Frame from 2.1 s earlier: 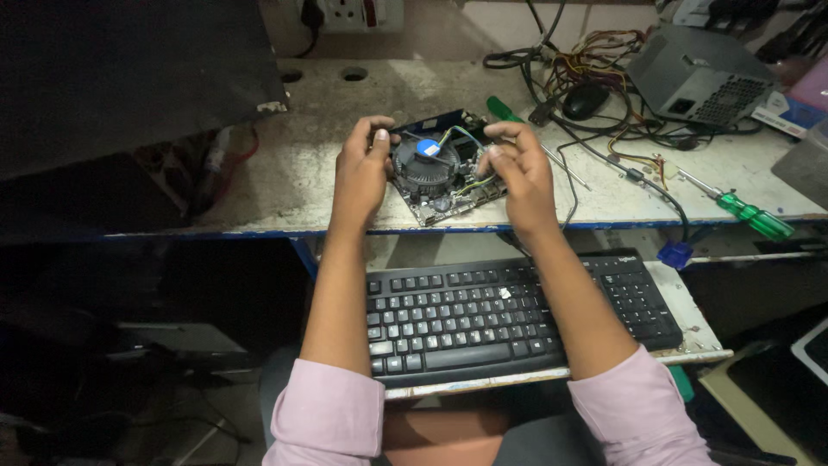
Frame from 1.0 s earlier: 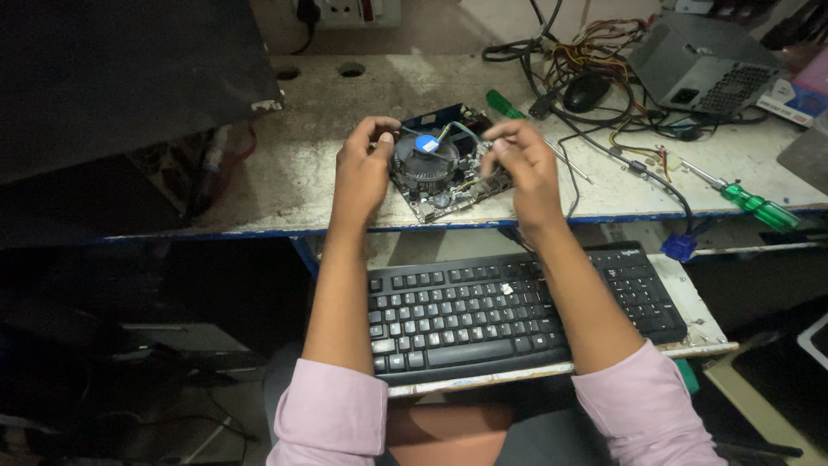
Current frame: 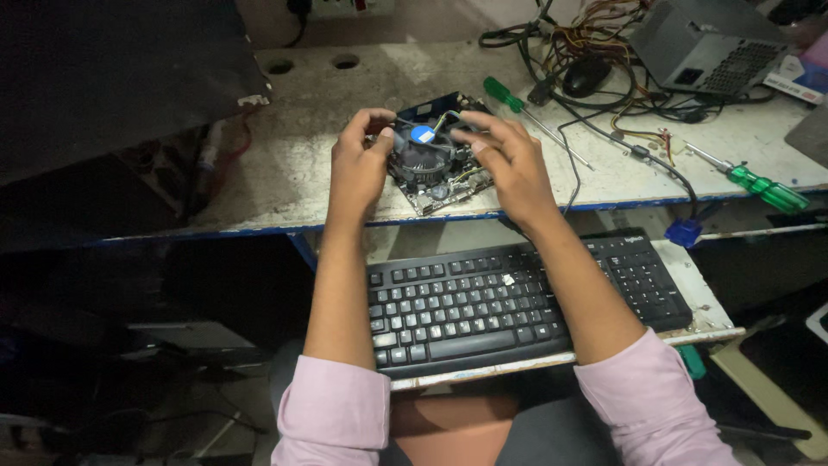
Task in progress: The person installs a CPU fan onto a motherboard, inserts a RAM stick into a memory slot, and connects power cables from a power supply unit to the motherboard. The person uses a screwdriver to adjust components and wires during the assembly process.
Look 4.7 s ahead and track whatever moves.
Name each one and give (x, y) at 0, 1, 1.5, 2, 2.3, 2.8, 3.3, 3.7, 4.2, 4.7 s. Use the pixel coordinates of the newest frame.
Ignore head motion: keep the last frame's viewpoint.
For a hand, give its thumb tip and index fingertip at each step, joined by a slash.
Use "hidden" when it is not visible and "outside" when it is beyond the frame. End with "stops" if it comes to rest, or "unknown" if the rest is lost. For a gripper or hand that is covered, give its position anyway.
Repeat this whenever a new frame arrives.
left hand: (388, 132)/(392, 118) (395, 133)/(392, 116) (396, 138)/(391, 120) (398, 133)/(396, 116) (397, 132)/(393, 115) (393, 134)/(390, 117) (427, 145)/(394, 114) (432, 179)/(397, 107) (411, 155)/(383, 103) (417, 166)/(397, 119)
right hand: (483, 149)/(466, 123) (487, 150)/(474, 128) (473, 161)/(460, 118) (483, 150)/(476, 127) (468, 157)/(465, 116) (486, 142)/(476, 116) (514, 131)/(509, 116) (515, 132)/(514, 132) (496, 132)/(513, 123) (475, 194)/(494, 168)

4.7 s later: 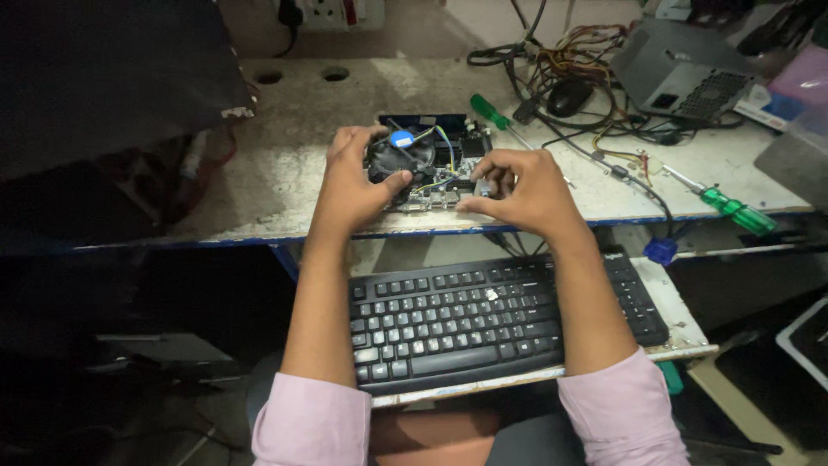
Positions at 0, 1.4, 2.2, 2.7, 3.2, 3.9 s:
motherboard with CPU fan: (433, 163) (419, 153) (423, 148) stops
blue RAM stick: (424, 120) (424, 120) (424, 120) (424, 120) (433, 164) (433, 161)
left hand: (405, 179)/(386, 133) (346, 135)/(345, 118) (346, 133)/(347, 128) (379, 159)/(368, 131) (379, 166)/(374, 131) (377, 166)/(383, 145)
right hand: (462, 209)/(480, 184) (442, 182)/(444, 164) (487, 154)/(465, 144) (488, 154)/(487, 145) (483, 154)/(483, 147) (490, 157)/(481, 149)

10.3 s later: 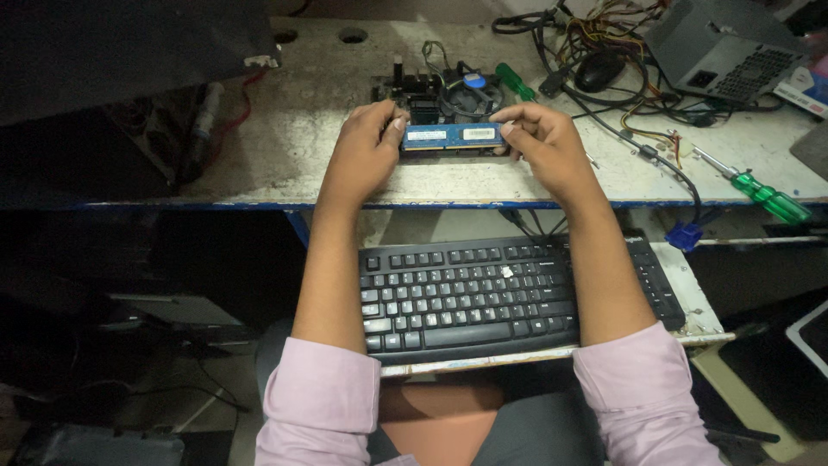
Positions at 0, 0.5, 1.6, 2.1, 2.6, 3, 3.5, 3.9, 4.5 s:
right hand: (503, 129)/(492, 121) (504, 126)/(505, 98) (506, 126)/(502, 112) stops

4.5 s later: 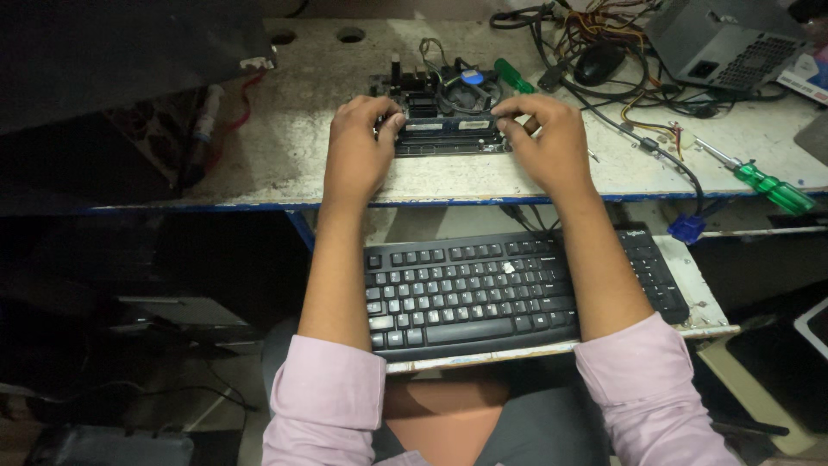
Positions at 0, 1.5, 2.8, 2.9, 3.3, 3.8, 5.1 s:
left hand: (400, 117)/(396, 114) (391, 120)/(410, 109) (422, 132)/(408, 113) (431, 130)/(417, 113) (416, 129)/(400, 112) (409, 137)/(393, 116) (409, 137)/(387, 98)
right hand: (502, 126)/(498, 111) (500, 124)/(488, 119) (481, 220)/(498, 204) (480, 211)/(499, 193) (503, 205)/(526, 173) (558, 121)/(608, 65) (490, 116)/(506, 89)

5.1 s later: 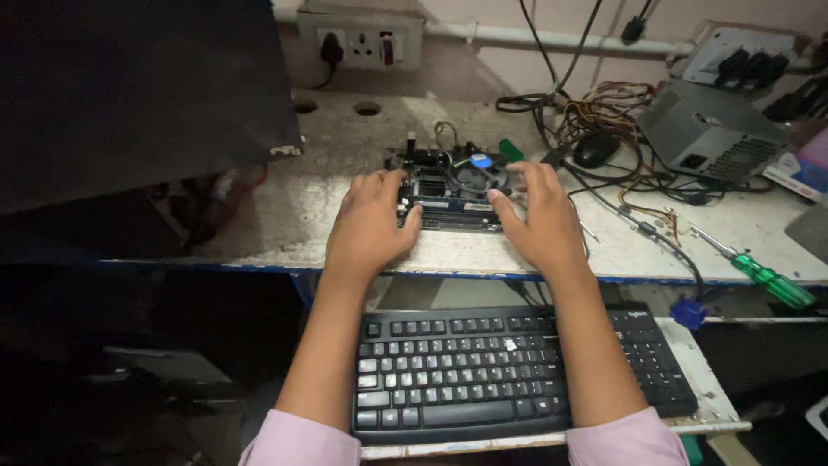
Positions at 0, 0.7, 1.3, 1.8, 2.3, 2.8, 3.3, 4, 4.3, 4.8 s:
motherboard with CPU fan: (452, 192) (450, 188) (451, 186) (440, 181) (440, 181) (440, 181) (440, 181) (440, 181) (440, 181) (433, 188)
grey power supply unit with cables: (706, 133) (706, 133) (706, 133) (706, 133) (667, 107) (703, 84) outside hidden (631, 71) (597, 215)
left hand: (416, 211)/(398, 174) (408, 206)/(394, 166) (417, 198)/(388, 159) (430, 200)/(392, 158) (414, 186)/(384, 160) (413, 190)/(382, 164) (418, 193)/(382, 164) (387, 184)/(381, 162) (385, 183)/(377, 154) (419, 194)/(395, 146)
right hand: (494, 197)/(510, 173) (506, 186)/(513, 171) (499, 189)/(512, 167) (649, 145)/(754, 101) (638, 160)/(703, 82) (671, 142)/(733, 101) (805, 64)/outside (818, 144)/outside (644, 203)/(704, 76) (660, 269)/(666, 170)

